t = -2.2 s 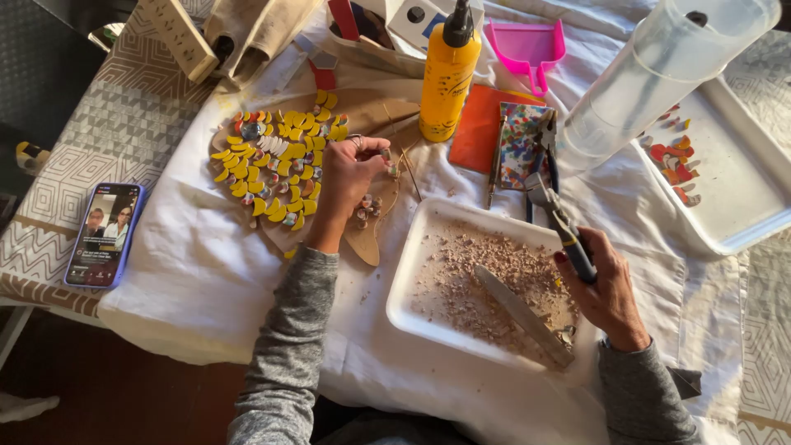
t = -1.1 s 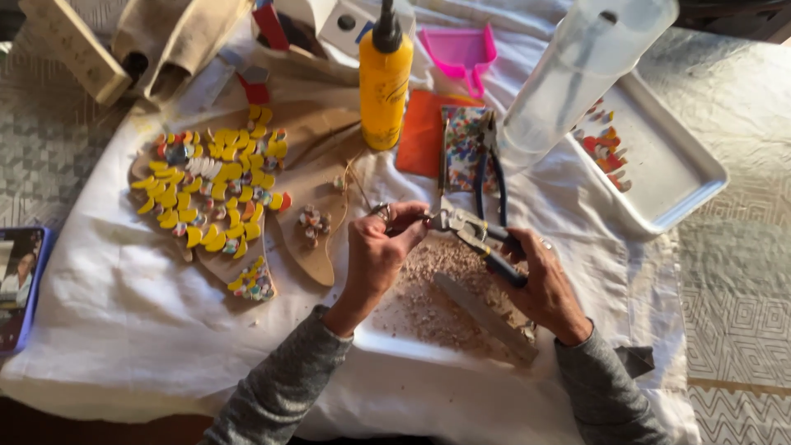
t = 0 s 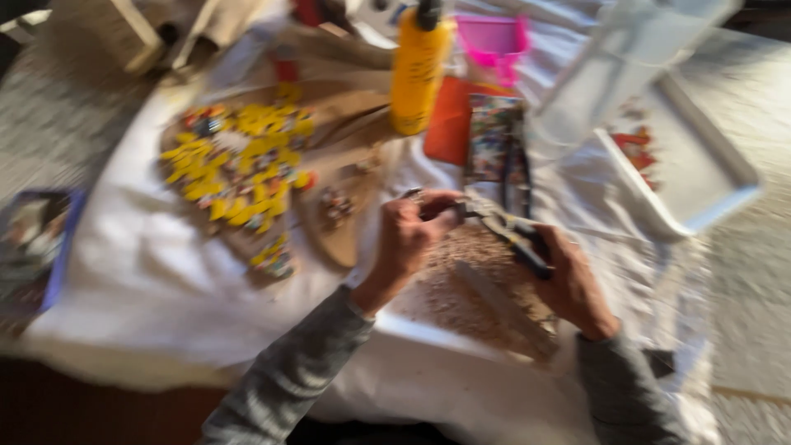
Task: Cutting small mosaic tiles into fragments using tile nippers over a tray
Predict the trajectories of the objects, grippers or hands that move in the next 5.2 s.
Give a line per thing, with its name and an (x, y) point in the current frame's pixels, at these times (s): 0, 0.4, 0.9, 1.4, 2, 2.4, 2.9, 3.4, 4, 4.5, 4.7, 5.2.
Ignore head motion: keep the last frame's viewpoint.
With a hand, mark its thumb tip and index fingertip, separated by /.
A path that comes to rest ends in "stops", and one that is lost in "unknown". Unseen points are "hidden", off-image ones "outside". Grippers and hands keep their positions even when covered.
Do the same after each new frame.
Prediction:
tile nippers with black and yellow handles: (504, 231) (507, 220) (504, 223) (508, 224) (501, 224) (504, 226) (501, 225) (534, 205) (524, 211) (516, 214) stops
small patterned tile piece: (463, 206) (456, 199) (455, 201) (466, 200) (461, 201) (464, 202) (459, 200) (454, 221) (448, 222) (452, 211) (450, 207) (446, 197)
left hand: (460, 213)/(463, 195) (455, 208)/(458, 191) (456, 214)/(455, 192) (472, 210)/(471, 190) (466, 207)/(466, 193) (467, 208)/(466, 195) (463, 206)/(461, 192) (453, 220)/(460, 211) (442, 229)/(455, 217) (449, 219)/(459, 209) (460, 200)/(458, 186) (450, 195)/(446, 176)
right hand: (513, 266)/(524, 226) (517, 258)/(527, 229) (512, 258)/(522, 231) (522, 262)/(528, 223) (525, 265)/(528, 230) (523, 265)/(530, 231) (518, 264)/(525, 239) (530, 244)/(545, 226) (524, 251)/(540, 230) (524, 259)/(537, 229) stops

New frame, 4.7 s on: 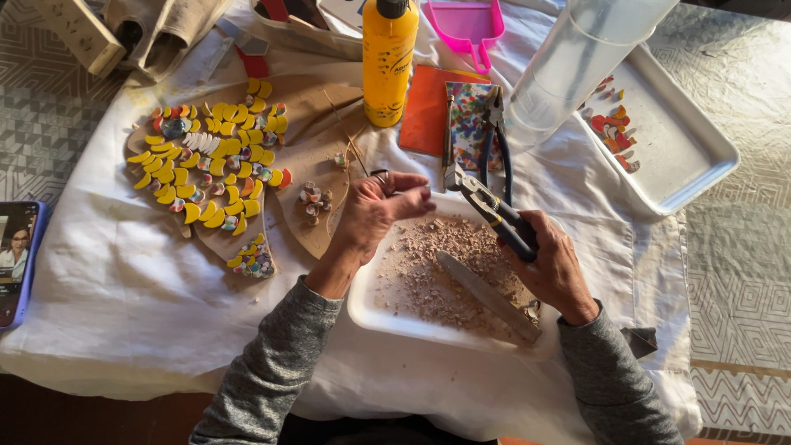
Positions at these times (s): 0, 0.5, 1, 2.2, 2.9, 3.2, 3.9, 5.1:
tile nippers with black and yellow handles: (492, 208) (487, 209) (477, 218) (472, 225) stops
left hand: (432, 195)/(431, 182) (423, 191)/(419, 173) (424, 196)/(425, 183) (419, 207)/(425, 197) (422, 199)/(424, 188) (424, 205)/(427, 194) stops
right hand: (502, 250)/(513, 220) (504, 256)/(512, 221) (500, 257)/(511, 222) (498, 266)/(504, 230) (498, 264)/(505, 228) (492, 265)/(503, 227) (500, 259)/(505, 224) (494, 267)/(499, 226)

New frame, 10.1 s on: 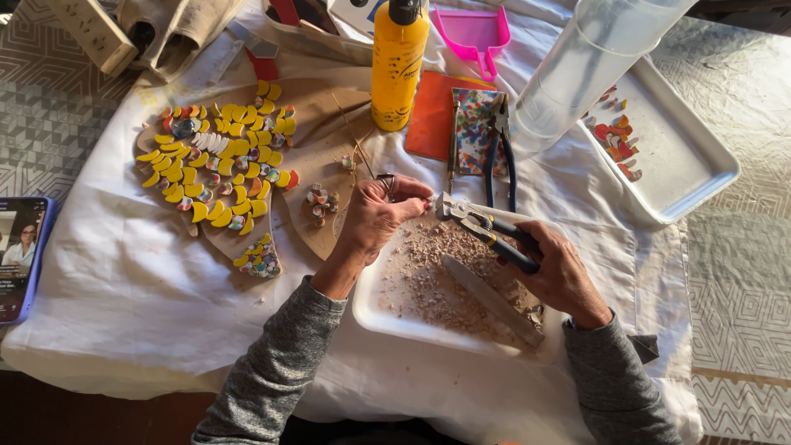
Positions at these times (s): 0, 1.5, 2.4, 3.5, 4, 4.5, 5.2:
left hand: (430, 204)/(430, 191) (429, 210)/(433, 197) (425, 198)/(426, 180) (431, 207)/(432, 194) (431, 210)/(430, 196) (430, 214)/(434, 200) (339, 174)/(351, 176)

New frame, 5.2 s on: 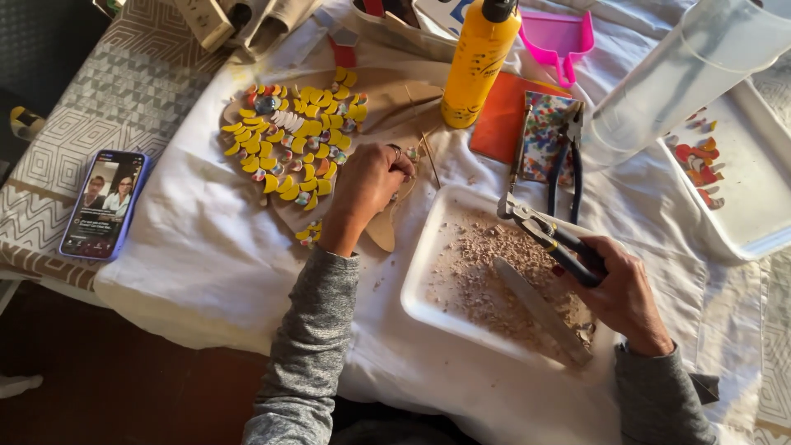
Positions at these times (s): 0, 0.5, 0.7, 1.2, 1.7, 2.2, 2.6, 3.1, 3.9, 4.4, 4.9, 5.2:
tile nippers with black and yellow handles: (545, 234) (574, 225) (573, 226) (557, 227) (553, 232) (544, 237) (538, 237) stops
small ceramic tile fragment: hidden hidden hidden hidden (505, 208) (490, 201) (495, 211) stops
left hand: (401, 171)/(413, 174) (449, 195)/(461, 195) (499, 242)/(494, 240) (501, 235)/(499, 237) (501, 207)/(506, 202) (491, 204)/(495, 187) (494, 216)/(498, 203) stops
right hand: (556, 275)/(570, 247) (566, 265)/(588, 238) (569, 269)/(589, 236) (567, 274)/(587, 239) (567, 277)/(584, 241) (564, 285)/(576, 245) (558, 285)/(572, 245) (558, 284)/(570, 244) stops

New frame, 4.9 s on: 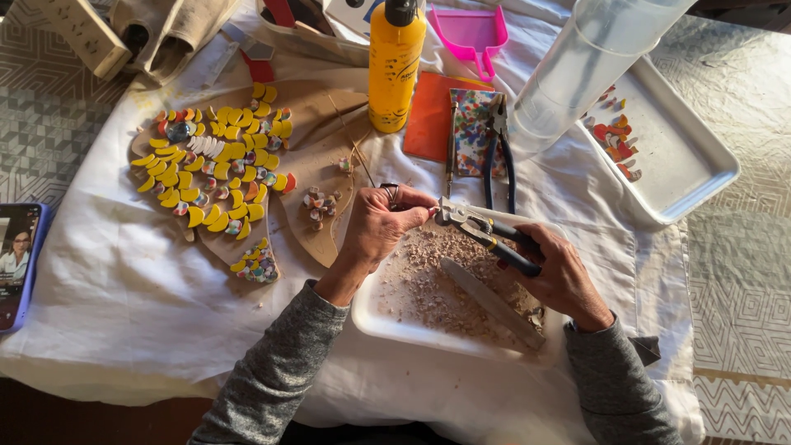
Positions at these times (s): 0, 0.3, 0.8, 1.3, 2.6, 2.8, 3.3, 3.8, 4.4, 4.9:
left hand: (434, 214)/(436, 202) (434, 215)/(435, 202) (433, 207)/(433, 194) (428, 198)/(425, 185) (435, 207)/(435, 199) (435, 207)/(435, 200) (432, 203)/(434, 192) (433, 211)/(432, 199) (428, 217)/(431, 208) (436, 213)/(433, 201)

